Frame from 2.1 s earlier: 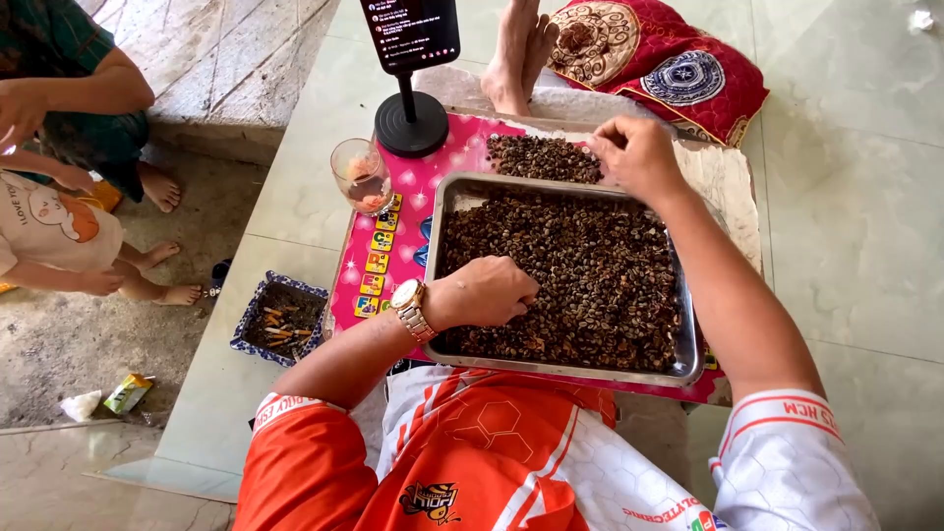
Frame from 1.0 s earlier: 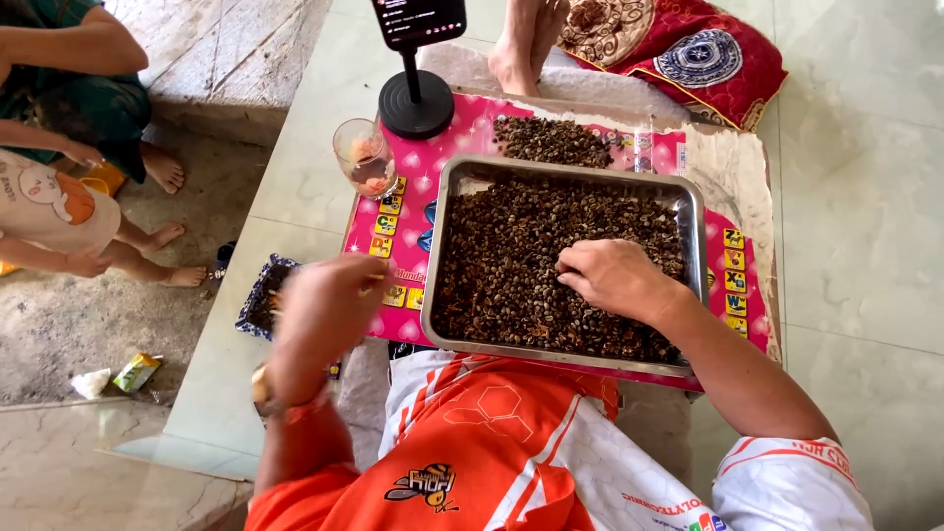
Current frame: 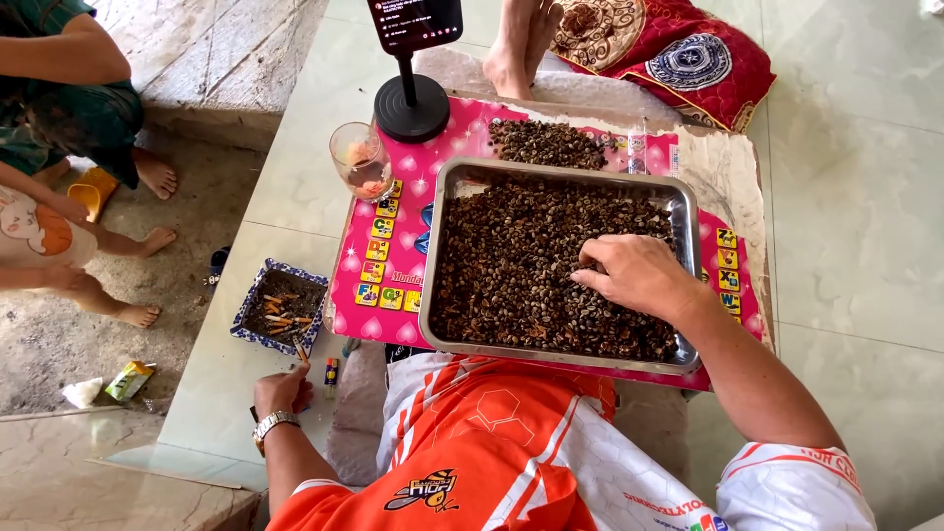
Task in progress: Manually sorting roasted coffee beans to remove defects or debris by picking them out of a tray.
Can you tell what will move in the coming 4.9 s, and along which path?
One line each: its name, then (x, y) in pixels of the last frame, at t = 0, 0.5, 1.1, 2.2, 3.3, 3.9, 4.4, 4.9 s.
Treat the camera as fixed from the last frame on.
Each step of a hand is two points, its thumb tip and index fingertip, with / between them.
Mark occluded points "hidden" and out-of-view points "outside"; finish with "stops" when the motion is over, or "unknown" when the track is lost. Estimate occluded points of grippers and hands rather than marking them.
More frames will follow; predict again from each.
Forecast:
white cigarette with orange filter: (301, 353) (297, 348) (280, 330) (220, 247) (660, 516) stops
left hand: (305, 366)/(301, 381) (303, 355)/(301, 369) (286, 339)/(289, 344) (233, 264)/(230, 262) (502, 263)/(506, 255) (540, 253)/(540, 260) (552, 163)/(553, 166) (562, 475)/(624, 389)
right hand: (579, 267)/(587, 266) (586, 265)/(587, 262) (588, 268)/(587, 264) (585, 270)/(582, 263) (563, 263)/(566, 254) (567, 288)/(571, 283) (582, 208)/(587, 213) (603, 184)/(598, 174)

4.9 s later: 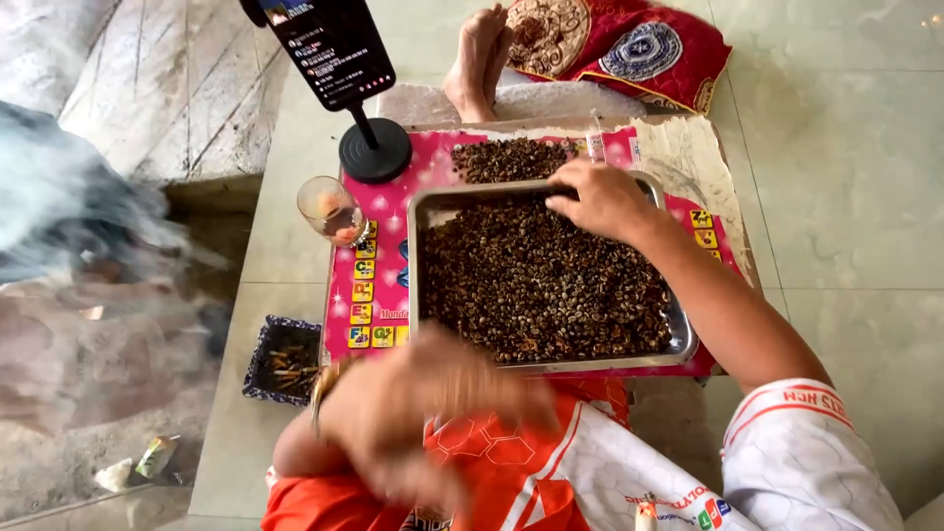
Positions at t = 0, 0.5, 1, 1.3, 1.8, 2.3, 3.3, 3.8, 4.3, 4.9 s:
white cigarette with orange filter: (645, 516) (611, 487) (339, 389) (277, 367) hidden hidden hidden hidden hidden hidden
left hand: (467, 516)/(541, 415) outside/(524, 506) (293, 392)/(302, 377) (304, 374)/(303, 370) (301, 380)/(307, 380) (296, 385)/(301, 386) (489, 277)/(486, 278) (501, 241)/(504, 244) (511, 185)/(510, 181) (508, 258)/(510, 262)
right hand: (557, 197)/(552, 188) (577, 232)/(580, 205) (590, 253)/(589, 227) (587, 250)/(591, 226) (583, 253)/(586, 229) (573, 255)/(572, 235) (536, 282)/(532, 276) (550, 231)/(542, 240) (526, 143)/(527, 147) (532, 276)/(531, 269)

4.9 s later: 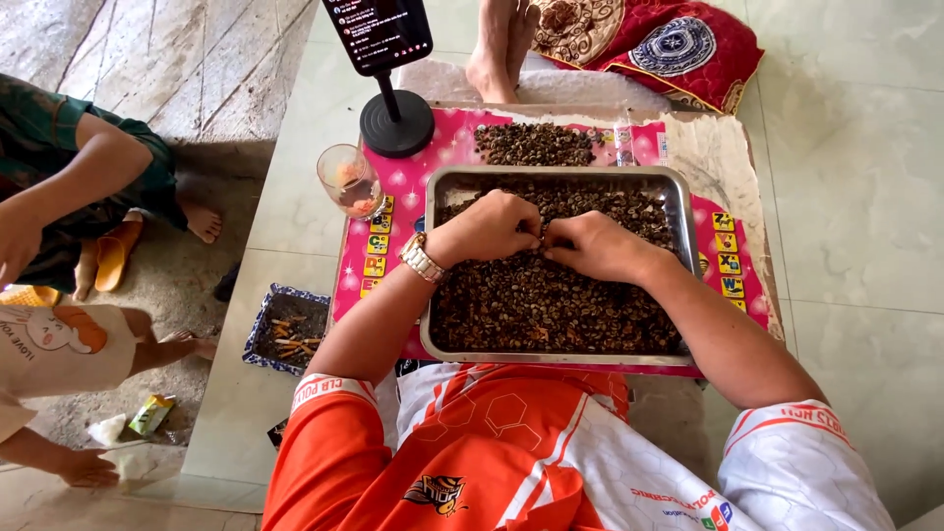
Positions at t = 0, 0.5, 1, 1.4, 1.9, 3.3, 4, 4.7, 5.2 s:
left hand: (531, 235)/(533, 240) (533, 224)/(530, 222) (533, 227)/(524, 230) (529, 214)/(529, 218) (525, 242)/(511, 242) (542, 224)/(541, 240) (529, 255)/(523, 252) (531, 241)/(528, 236) (539, 236)/(537, 247)
right hand: (553, 256)/(552, 249) (552, 229)/(549, 221) (543, 239)/(544, 238) (554, 218)/(550, 221) (549, 254)/(550, 247) (558, 225)/(553, 231) (544, 257)/(540, 247) (549, 247)/(547, 240) (546, 240)/(546, 245)

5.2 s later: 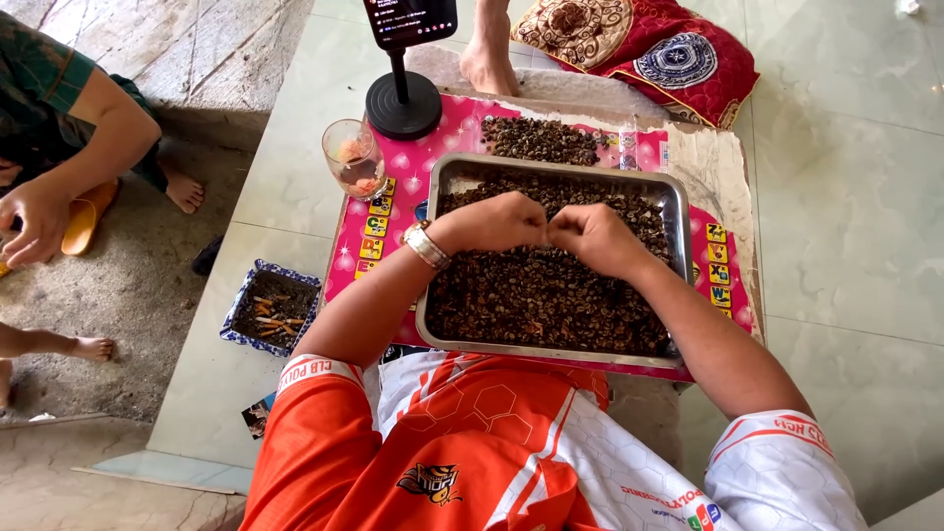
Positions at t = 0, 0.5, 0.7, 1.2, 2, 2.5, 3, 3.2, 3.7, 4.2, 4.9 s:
left hand: (544, 232)/(539, 243) (554, 87)/(550, 108) (545, 121)/(547, 134) (529, 262)/(537, 249) (537, 249)/(538, 235) (527, 239)/(520, 240) (528, 253)/(518, 248) (531, 260)/(520, 257) (540, 208)/(537, 218) (530, 258)/(528, 244) (535, 221)/(537, 221)
right hand: (549, 236)/(549, 242) (609, 60)/(563, 93) (587, 123)/(578, 120) (549, 258)/(552, 245) (555, 226)/(561, 216) (552, 253)/(554, 238) (553, 248)/(556, 243) (572, 216)/(572, 223) (548, 238)/(551, 228) (549, 245)/(555, 239) (551, 237)/(555, 236)

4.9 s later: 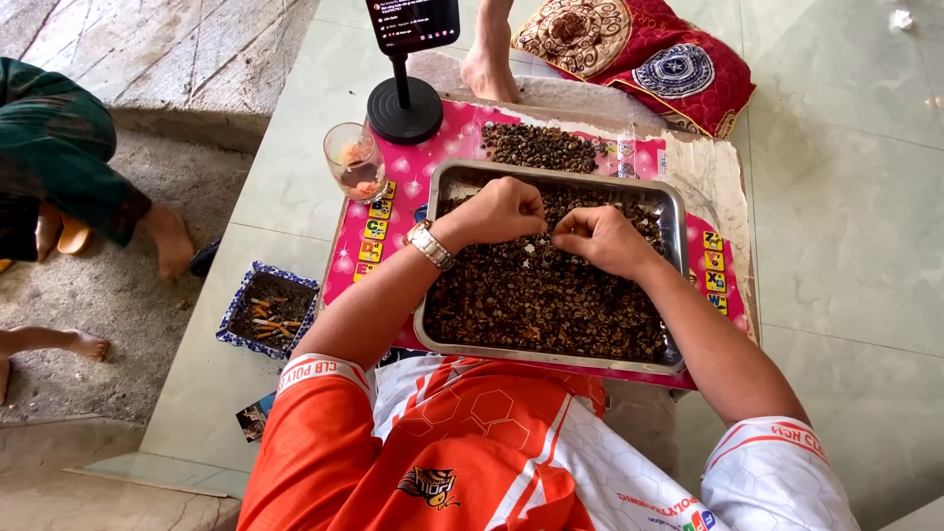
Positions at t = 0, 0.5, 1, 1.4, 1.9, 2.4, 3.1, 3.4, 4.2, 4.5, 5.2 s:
left hand: (536, 223)/(538, 223) (534, 238)/(523, 238) (532, 192)/(529, 202) (528, 256)/(527, 242) (547, 221)/(523, 232) (533, 254)/(531, 250) (532, 271)/(523, 263) (544, 234)/(545, 241) (530, 269)/(517, 269) (532, 238)/(532, 238) (535, 258)/(526, 262)
right hand: (552, 239)/(555, 239) (547, 252)/(553, 246) (578, 218)/(577, 226) (548, 262)/(545, 241) (549, 268)/(551, 252) (549, 258)/(556, 249) (555, 243)/(566, 247) (577, 221)/(579, 230) (550, 278)/(554, 272) (579, 235)/(574, 242) (554, 280)/(556, 272)

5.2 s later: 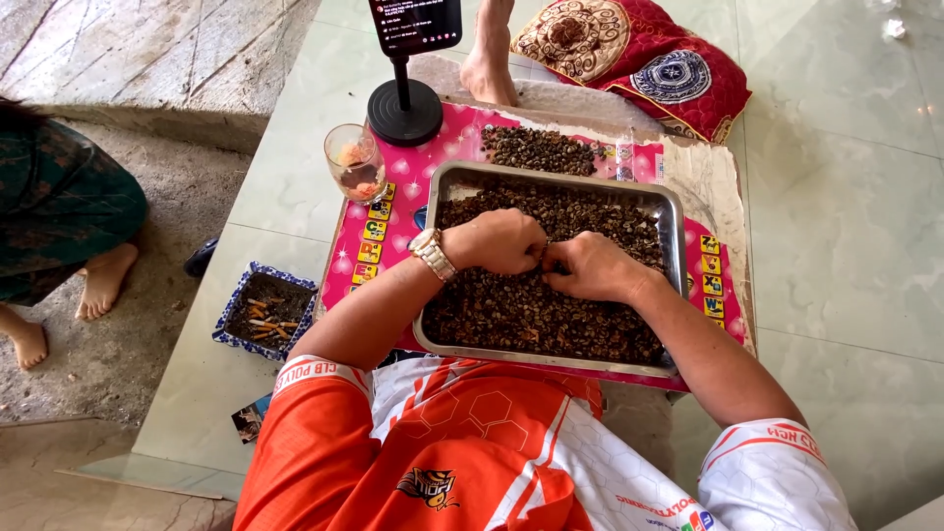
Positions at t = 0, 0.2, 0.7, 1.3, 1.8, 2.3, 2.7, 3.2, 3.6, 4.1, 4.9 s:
left hand: (533, 258)/(524, 263) (536, 221)/(541, 225) (533, 284)/(534, 266) (521, 289)/(520, 278) (536, 266)/(526, 264) (541, 245)/(537, 250) (534, 244)/(532, 246) (532, 246)/(529, 249) (531, 247)/(529, 256) (530, 251)/(525, 258) (533, 243)/(531, 257)
right hand: (551, 281)/(553, 273) (556, 264)/(556, 262) (546, 271)/(550, 266) (548, 302)/(552, 288) (552, 276)/(556, 269) (555, 260)/(560, 262) (590, 223)/(586, 231) (560, 246)/(554, 246) (549, 283)/(550, 266) (549, 285)/(555, 272) (559, 243)/(561, 256)

